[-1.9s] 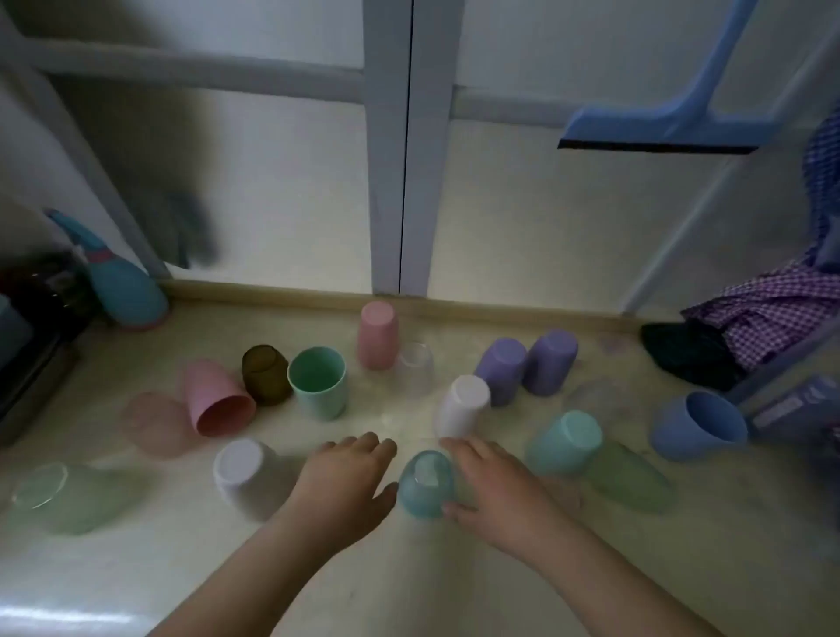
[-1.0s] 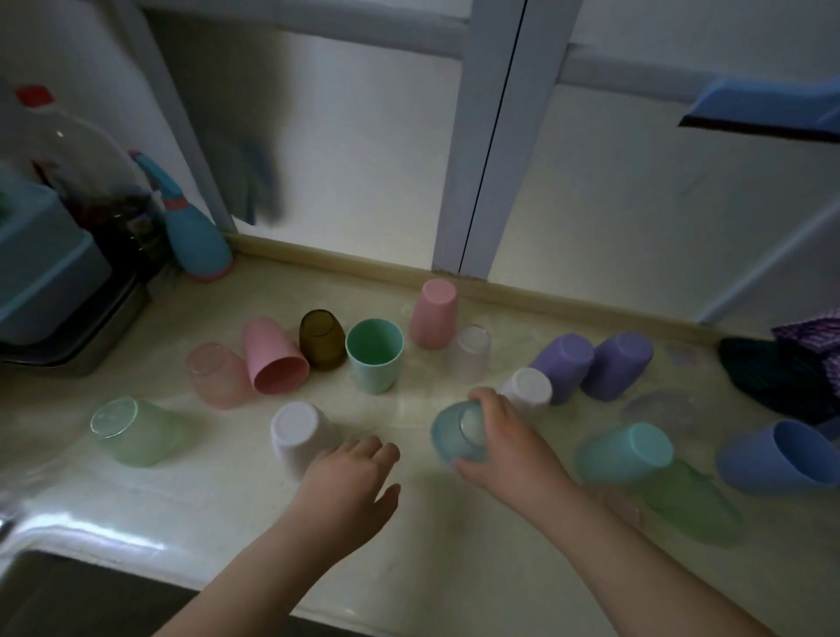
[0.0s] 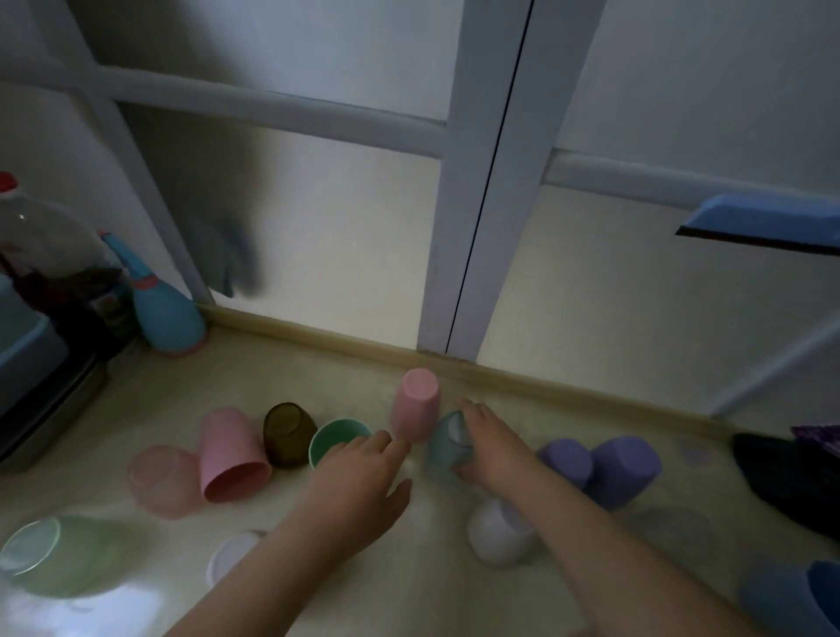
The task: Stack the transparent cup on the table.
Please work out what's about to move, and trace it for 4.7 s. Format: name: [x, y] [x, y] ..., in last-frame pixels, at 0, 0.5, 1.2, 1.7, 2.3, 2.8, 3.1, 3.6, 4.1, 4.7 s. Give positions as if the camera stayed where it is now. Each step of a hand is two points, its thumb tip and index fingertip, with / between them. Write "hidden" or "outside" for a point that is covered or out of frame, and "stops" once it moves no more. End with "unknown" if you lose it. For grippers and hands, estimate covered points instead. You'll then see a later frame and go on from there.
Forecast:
translucent blue cup: [450, 443] [461, 464] stops
translucent pink cup: outside outside outside outside outside [603, 598] [475, 468] [473, 412] [457, 455] [457, 455]
translucent green cup: outside outside outside outside outside outside [614, 485] [549, 445] [513, 403] [471, 428]
left hand: [418, 469]/[416, 433] [496, 551]/[497, 511] outside outside outside/[605, 626] outside/[613, 554] [511, 510]/[482, 421] [491, 434]/[476, 373] [469, 428]/[455, 359] [492, 403]/[489, 359]
right hand: [451, 468]/[457, 400] [552, 531]/[567, 469] [634, 621]/[661, 547] outside outside outside [609, 532]/[636, 450] [541, 468]/[573, 402] [500, 425]/[530, 352] [512, 450]/[543, 384]

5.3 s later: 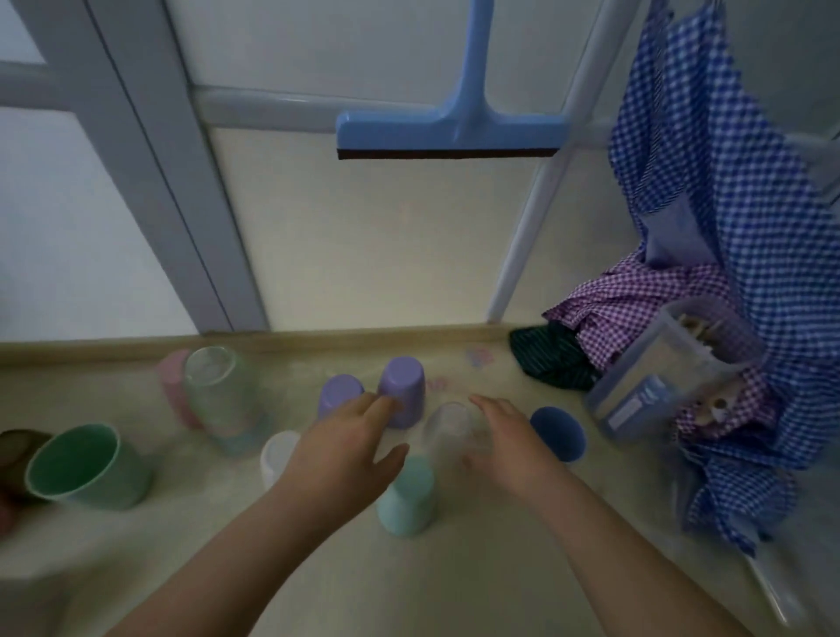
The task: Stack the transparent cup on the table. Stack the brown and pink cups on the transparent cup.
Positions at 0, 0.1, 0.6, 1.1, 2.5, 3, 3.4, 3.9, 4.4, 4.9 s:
clear colorless cup: [454, 433] [444, 430] [449, 367] [184, 356] [190, 393] stops
translucent brown cup: [18, 460] [18, 460] [18, 460] [18, 460] outside outside [124, 301] [188, 344] [195, 365] [195, 365]
translucent pink cup: outside outside outside outside outside outside outside outside [147, 284] [181, 331]
left hand: [405, 453]/[393, 432] [390, 458]/[381, 432] [305, 437]/[290, 395] [104, 434]/[108, 394] outside outside outside outside [134, 301]/[100, 202] [77, 348]/[51, 274]
right hand: [460, 452]/[468, 390] [441, 450]/[449, 389] [441, 379]/[445, 329] [168, 372]/[170, 293] outside outside [54, 337]/[49, 236] [137, 365]/[139, 275] [209, 375]/[221, 294] [94, 442]/[88, 367]

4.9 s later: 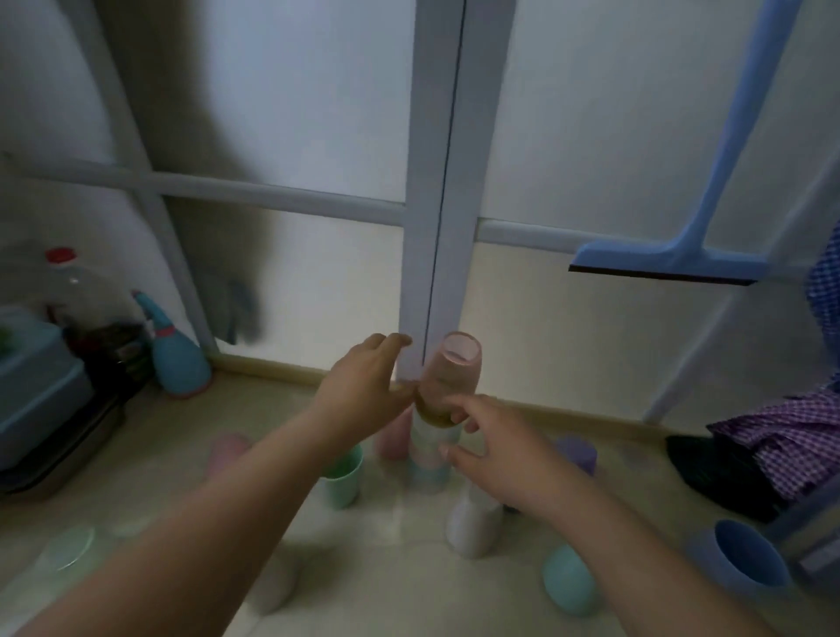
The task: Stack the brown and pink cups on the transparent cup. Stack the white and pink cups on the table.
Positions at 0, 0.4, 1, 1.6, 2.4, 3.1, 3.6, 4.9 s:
translucent green cup: [75, 556] hidden hidden [283, 367] [467, 354] stops
white cup: [474, 523] [474, 523] [474, 523] [474, 523] [474, 523] [454, 532] [337, 503] [280, 544]
left hand: [424, 378]/[413, 329] [156, 496]/[141, 452] [94, 565]/[100, 506] [288, 391]/[293, 314] [485, 363]/[480, 294] [311, 460]/[305, 426] [268, 575]/[259, 508] [238, 444]/[194, 456]
right hand: [435, 441]/[431, 391] [231, 503]/[226, 453] [153, 513]/[164, 461] [334, 417]/[334, 361] [523, 468]/[517, 434] [443, 537]/[447, 481] [314, 513]/[323, 439] [284, 509]/[307, 427]

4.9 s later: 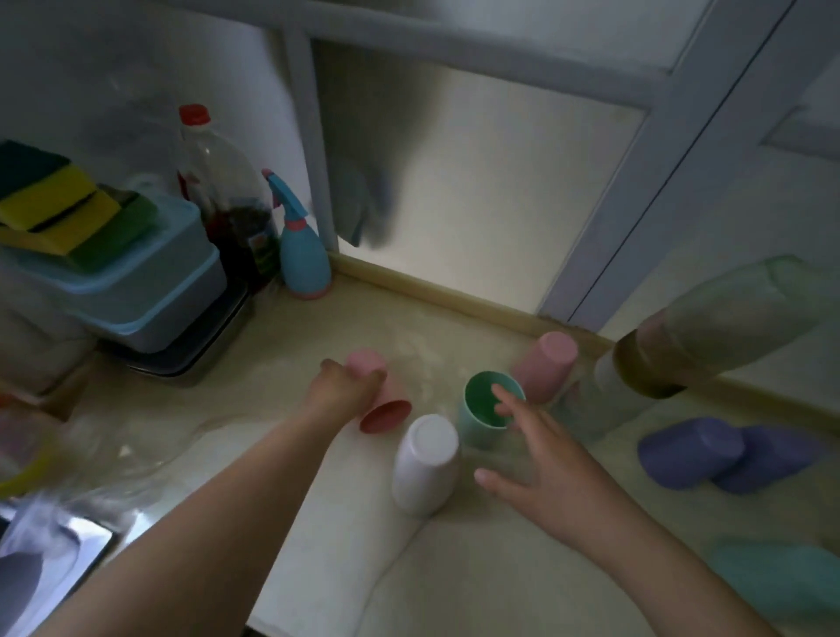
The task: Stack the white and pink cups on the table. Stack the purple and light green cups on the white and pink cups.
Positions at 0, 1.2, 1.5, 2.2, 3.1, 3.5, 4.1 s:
opaque pink cup: [377, 391] [430, 443] [440, 458] stops
mint green cup: [774, 578] [774, 578] [774, 578] [782, 581] [809, 571] [625, 435] [436, 417]
purple cup: [690, 452] [690, 452] [690, 452] [690, 452] [686, 491] [547, 338] [348, 320]
left hand: [381, 368]/[330, 370] [453, 490]/[412, 416] [585, 477]/[565, 387] [715, 522]/[683, 447] [754, 538]/[714, 449] [632, 381]/[613, 270] [407, 335]/[337, 221]
right hand: [469, 468]/[490, 375] [525, 507]/[530, 428] [616, 527]/[621, 458] [784, 591]/[818, 531] [825, 609]/outside [648, 482]/[695, 382] [425, 465]/[437, 358]

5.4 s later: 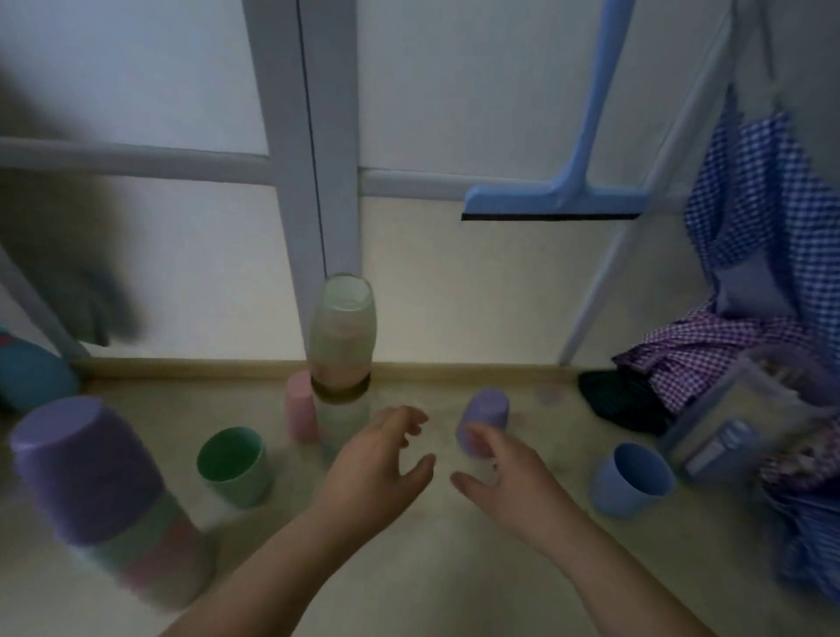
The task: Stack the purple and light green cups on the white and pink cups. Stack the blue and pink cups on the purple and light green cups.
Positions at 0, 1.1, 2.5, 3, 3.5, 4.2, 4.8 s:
purple cup: [483, 420] [488, 424] outside outside stops
opaque blue cup: [633, 479] [633, 479] [633, 479] [633, 479] [623, 476] [557, 447] [342, 462]
left hand: [439, 452]/[429, 410] [467, 445]/[459, 412] outside [210, 630]/[228, 573] [527, 529]/[520, 494] [547, 491]/[526, 433] [328, 524]/[279, 440]
right hand: [447, 472]/[461, 423] [478, 423]/[489, 375] outside/[28, 319] [289, 514]/[324, 430] [611, 497]/[644, 441] [568, 456]/[577, 407] [377, 457]/[349, 427]

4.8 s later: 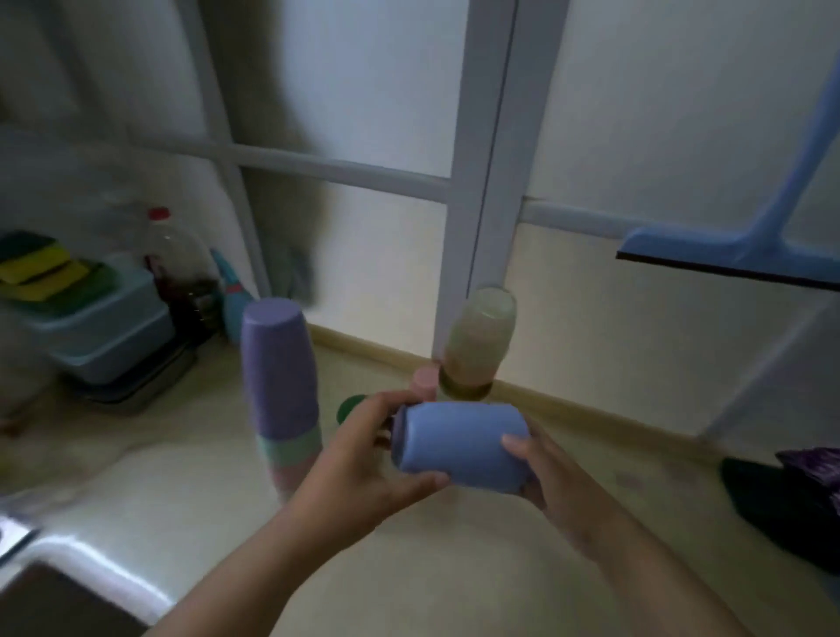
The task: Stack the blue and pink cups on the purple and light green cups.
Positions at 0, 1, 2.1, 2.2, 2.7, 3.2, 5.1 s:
opaque blue cup: [462, 447] [272, 314] [268, 322] stops
light green cup: [350, 410] [350, 410] [379, 443] [380, 445] [398, 445] [278, 220] [361, 357]
left hand: [450, 485]/[427, 405] [289, 300]/[260, 244] [283, 470]/[291, 447] [323, 485]/[327, 439] [388, 470]/[357, 398] [304, 189]/[261, 114] [283, 307]/[284, 297]
right hand: [500, 447]/[475, 418] [357, 408]/[365, 383] [349, 468]/[374, 394] [353, 467]/[382, 397] [432, 413]/[398, 440] [370, 422]/[365, 394] [391, 376]/[415, 345]

